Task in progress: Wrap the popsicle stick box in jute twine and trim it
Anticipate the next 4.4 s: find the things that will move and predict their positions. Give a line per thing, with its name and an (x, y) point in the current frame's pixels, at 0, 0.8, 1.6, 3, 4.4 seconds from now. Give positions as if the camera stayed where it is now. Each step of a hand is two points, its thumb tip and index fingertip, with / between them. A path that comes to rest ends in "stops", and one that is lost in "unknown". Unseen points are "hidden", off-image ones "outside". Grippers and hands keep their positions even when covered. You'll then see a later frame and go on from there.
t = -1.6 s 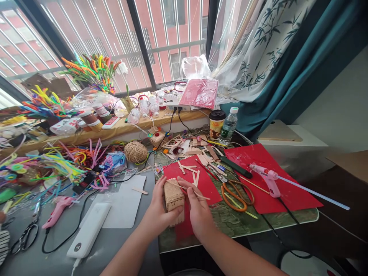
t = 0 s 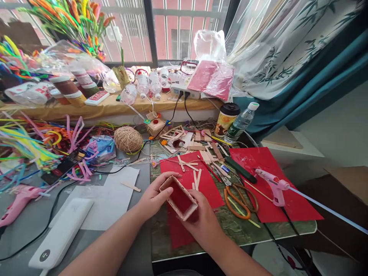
twine-wrapped popsicle stick box: (179, 199) (179, 193) (183, 204) (182, 203) (203, 201)
left hand: (172, 188)/(177, 177) (164, 168)/(172, 166) (161, 197)/(166, 187) (160, 191)/(165, 189) (125, 189)/(131, 190)
right hand: (179, 215)/(185, 193) (183, 197)/(179, 176) (191, 184)/(182, 175) (191, 187)/(182, 182) (209, 191)/(203, 184)

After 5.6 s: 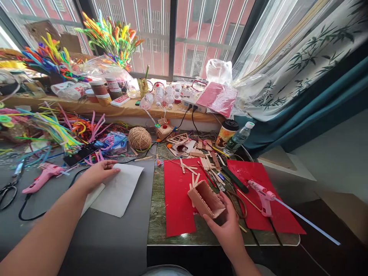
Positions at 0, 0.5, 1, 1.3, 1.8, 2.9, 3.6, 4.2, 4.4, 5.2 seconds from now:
twine-wrapped popsicle stick box: (206, 201) (207, 201) (217, 201) (223, 199) (181, 191) (196, 186) (181, 191) stops
white paper sheet with a cut-out corner: (115, 189) (112, 158) (145, 136) (154, 194) (151, 198) (156, 200) (160, 209) stops
left hand: (122, 167)/(117, 164) (102, 147)/(99, 140) (140, 141)/(138, 135) (164, 171)/(162, 164) (163, 209)/(170, 176) (164, 213)/(173, 187) (185, 243)/(188, 232) (187, 240)/(191, 233) stops
right hand: (206, 213)/(220, 192) (201, 214)/(214, 194) (211, 211)/(224, 202) (219, 207)/(231, 200) (181, 202)/(194, 180) (197, 186)/(206, 182) (182, 198)/(191, 179) (183, 195)/(186, 178) (184, 196)/(186, 180) (183, 198)/(189, 179)

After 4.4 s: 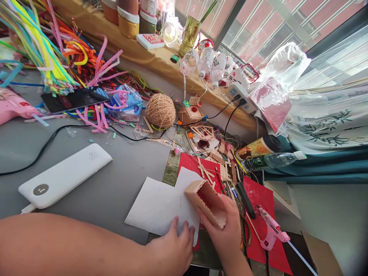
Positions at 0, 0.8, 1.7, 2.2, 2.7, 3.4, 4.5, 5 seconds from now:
twine-wrapped popsicle stick box: (206, 204) (205, 206) (218, 212) (214, 207) (212, 207) (203, 197) (199, 193) (199, 193)
white paper sheet with a cut-out corner: (164, 207) (163, 207) (183, 223) stops
orange-handled scissors: (244, 227) (244, 227) (244, 227) (244, 227) (238, 217) (239, 233) (214, 223) (215, 223)
left hand: (191, 258)/(192, 246) (191, 258)/(191, 247) (215, 217)/(218, 203) (209, 224)/(205, 180) (199, 210)/(221, 194) (195, 202)/(203, 187) (195, 200)/(203, 182) (194, 200)/(203, 184)
right hand: (203, 212)/(217, 197) (201, 213)/(221, 196) (228, 212)/(214, 203) (229, 213)/(205, 200) (242, 232)/(243, 223) (239, 247)/(241, 236) (207, 238)/(220, 225) (214, 233)/(221, 234)

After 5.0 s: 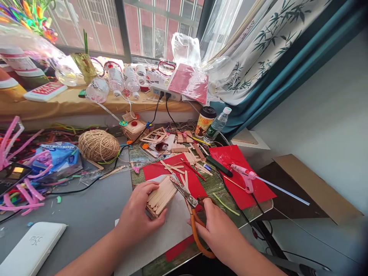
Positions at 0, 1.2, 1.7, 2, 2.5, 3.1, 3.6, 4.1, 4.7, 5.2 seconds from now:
twine-wrapped popsicle stick box: (161, 197) (162, 196) (162, 197) (162, 196) (163, 196) (157, 192) (164, 198) (163, 204) stops
orange-handled scissors: (194, 209) (205, 204) (194, 209) (195, 209) (200, 204) (207, 204) (204, 204) (201, 202) (199, 201) (199, 199)
left hand: (161, 206)/(158, 189) (160, 207)/(158, 188) (160, 206)/(157, 188) (160, 205)/(159, 189) (159, 206)/(158, 189) (152, 201)/(149, 185) (161, 207)/(156, 185) (162, 204)/(157, 188) stops
right hand: (193, 219)/(200, 215) (198, 222)/(207, 212) (191, 228)/(201, 217) (191, 224)/(202, 217) (200, 211)/(207, 212) (198, 214)/(204, 207) (200, 214)/(208, 202) (202, 209)/(210, 202) (202, 206)/(209, 203) (201, 201)/(210, 201)

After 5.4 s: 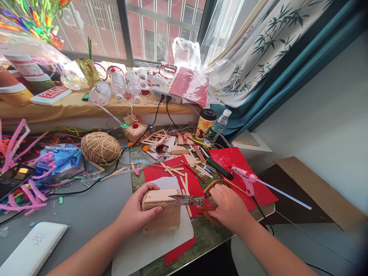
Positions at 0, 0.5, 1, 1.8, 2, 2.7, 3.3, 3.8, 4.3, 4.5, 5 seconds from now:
twine-wrapped popsicle stick box: (162, 209) (161, 208) (161, 198) (159, 198) (159, 198) (158, 196) (158, 196) (158, 196) (158, 196) (159, 196) (156, 191)
orange-handled scissors: (200, 202) (202, 199) (210, 209) (199, 205) (198, 204) (197, 197) (196, 194) (196, 194) (195, 193) (195, 193) (201, 200)
left hand: (161, 207)/(157, 192) (161, 206)/(157, 192) (159, 206)/(153, 188) (158, 205)/(153, 189) (157, 205)/(153, 189) (154, 203)/(154, 186) (153, 204)/(153, 187) (155, 204)/(154, 187) (154, 206)/(153, 187) (153, 206)/(153, 187) (155, 199)/(149, 183)
right hand: (204, 202)/(211, 203) (204, 200)/(214, 204) (198, 218)/(203, 212) (197, 213)/(207, 210) (199, 213)/(207, 209) (197, 201)/(205, 195) (196, 200)/(203, 192) (200, 197)/(204, 190) (205, 195)/(205, 189) (205, 195)/(206, 191) (195, 212)/(206, 205)

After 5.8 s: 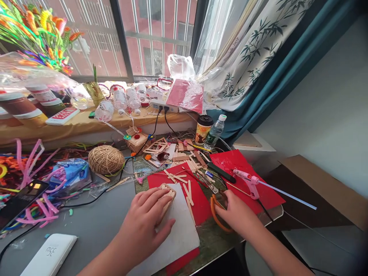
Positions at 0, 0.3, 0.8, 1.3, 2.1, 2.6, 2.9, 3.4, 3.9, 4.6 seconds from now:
twine-wrapped popsicle stick box: (164, 201) (165, 195) (168, 194) (169, 198) (169, 211) (181, 216) (187, 208) (176, 220) (172, 217) (177, 211)
white paper sheet with a cut-out corner: (171, 238) (171, 238) (171, 238) (171, 238) (171, 238) (171, 238) (171, 238) (153, 245) (160, 244) (160, 244)
orange-handled scissors: (216, 198) (220, 199) (241, 207) (241, 208) (246, 209) stops
left hand: (168, 219)/(173, 198) (175, 213)/(179, 191) (173, 210)/(180, 191) (171, 209)/(181, 191) (150, 210)/(151, 186) (159, 216)/(164, 193) (144, 193)/(150, 186) (149, 205)/(154, 202) (162, 220)/(167, 198) (165, 213)/(170, 195)
right hand: (214, 204)/(220, 201) (221, 205)/(229, 203) (243, 208)/(249, 207) (245, 212)/(249, 210) (201, 238)/(197, 208) (193, 222)/(188, 201) (195, 218)/(195, 189) (182, 230)/(179, 198) (185, 226)/(184, 202) (184, 224)/(184, 201)

